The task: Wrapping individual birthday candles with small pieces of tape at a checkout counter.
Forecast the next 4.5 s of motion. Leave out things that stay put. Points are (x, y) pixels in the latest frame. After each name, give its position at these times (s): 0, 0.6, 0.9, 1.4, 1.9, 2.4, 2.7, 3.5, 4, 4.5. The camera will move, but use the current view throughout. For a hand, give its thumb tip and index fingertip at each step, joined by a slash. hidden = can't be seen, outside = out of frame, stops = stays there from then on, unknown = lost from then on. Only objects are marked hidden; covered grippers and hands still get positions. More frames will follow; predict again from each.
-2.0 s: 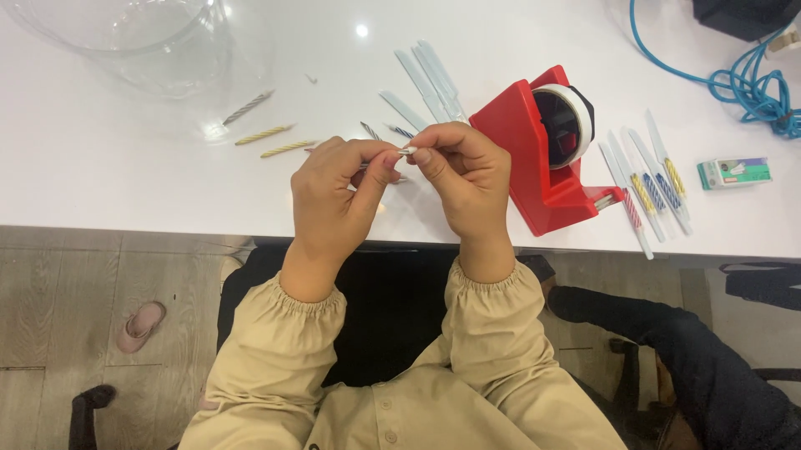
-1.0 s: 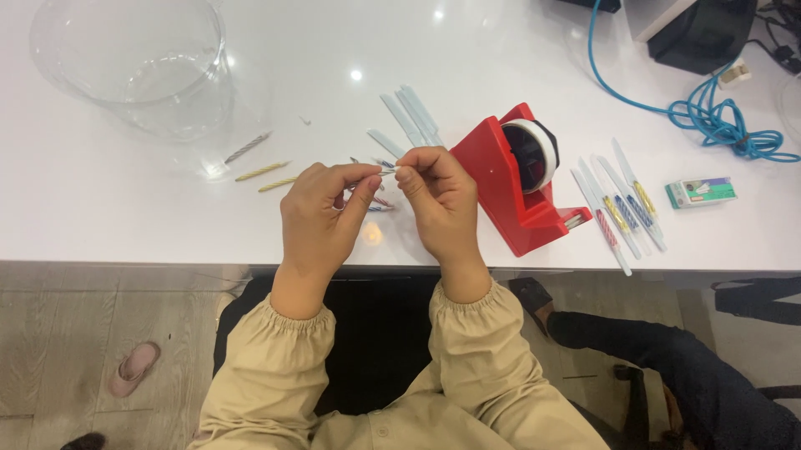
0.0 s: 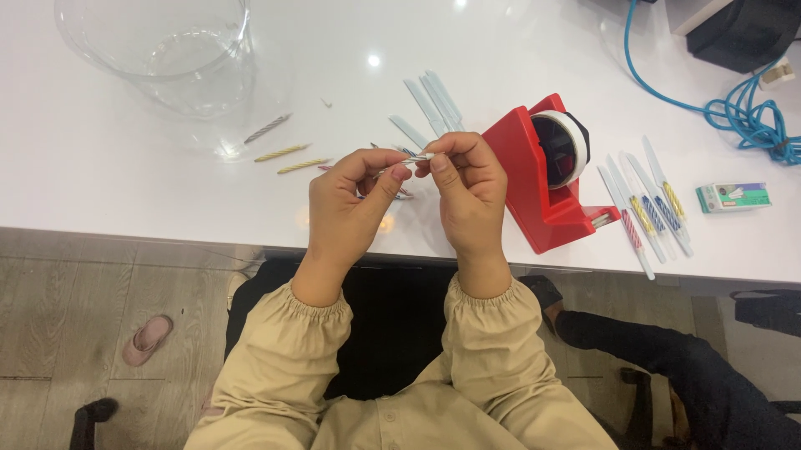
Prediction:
left hand: (405, 165)/(406, 159) (403, 164)/(403, 164) (414, 171)/(399, 143) (408, 174)/(406, 163) (411, 174)/(409, 163) (409, 171)/(405, 157) (408, 171)/(407, 165) (418, 175)/(401, 139) (401, 165)/(402, 158) (414, 173)/(407, 152)
right hand: (439, 152)/(430, 149) (431, 160)/(422, 159) (438, 156)/(431, 150) (439, 159)/(431, 154) (436, 158)/(429, 154) (431, 162)/(427, 155) (427, 163)/(423, 160) (438, 154)/(435, 151) stops

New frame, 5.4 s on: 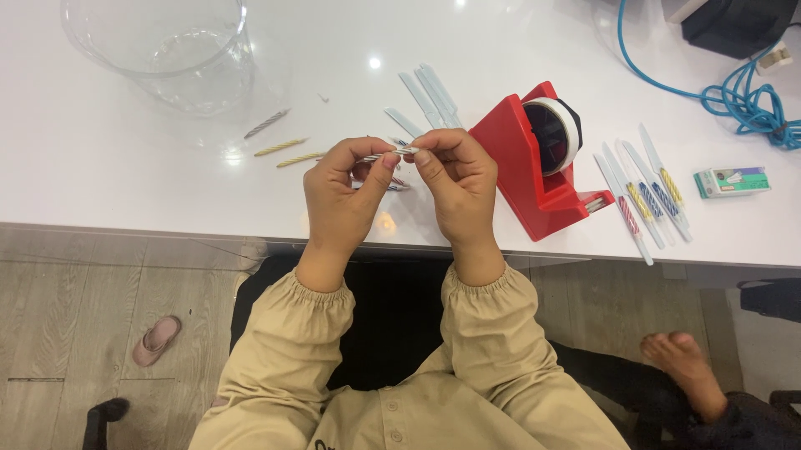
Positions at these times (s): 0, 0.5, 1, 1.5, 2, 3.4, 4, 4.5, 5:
silver striped birthday candle: (389, 154) (388, 144) (375, 148) (382, 145) (395, 151) (408, 154) (408, 154) (413, 153) (374, 167)
small piece of tape: (323, 98) (323, 98) (323, 98) (323, 98) (325, 101) (300, 141) (283, 142) (306, 144) hidden
left hand: (398, 155)/(395, 147) (240, 125)/(281, 166) (243, 115)/(263, 117) (258, 77)/(293, 128) (311, 97)/(324, 99) (295, 137)/(294, 148) (277, 136)/(279, 152) (305, 144)/(301, 144) (381, 181)/(377, 168)
right hand: (417, 149)/(412, 144) (417, 139)/(414, 140) (392, 163)/(395, 168) (406, 154)/(405, 158) (421, 156)/(421, 160) (435, 149)/(424, 134) (431, 155)/(413, 147) (426, 163)/(424, 160) (391, 171)/(398, 162)

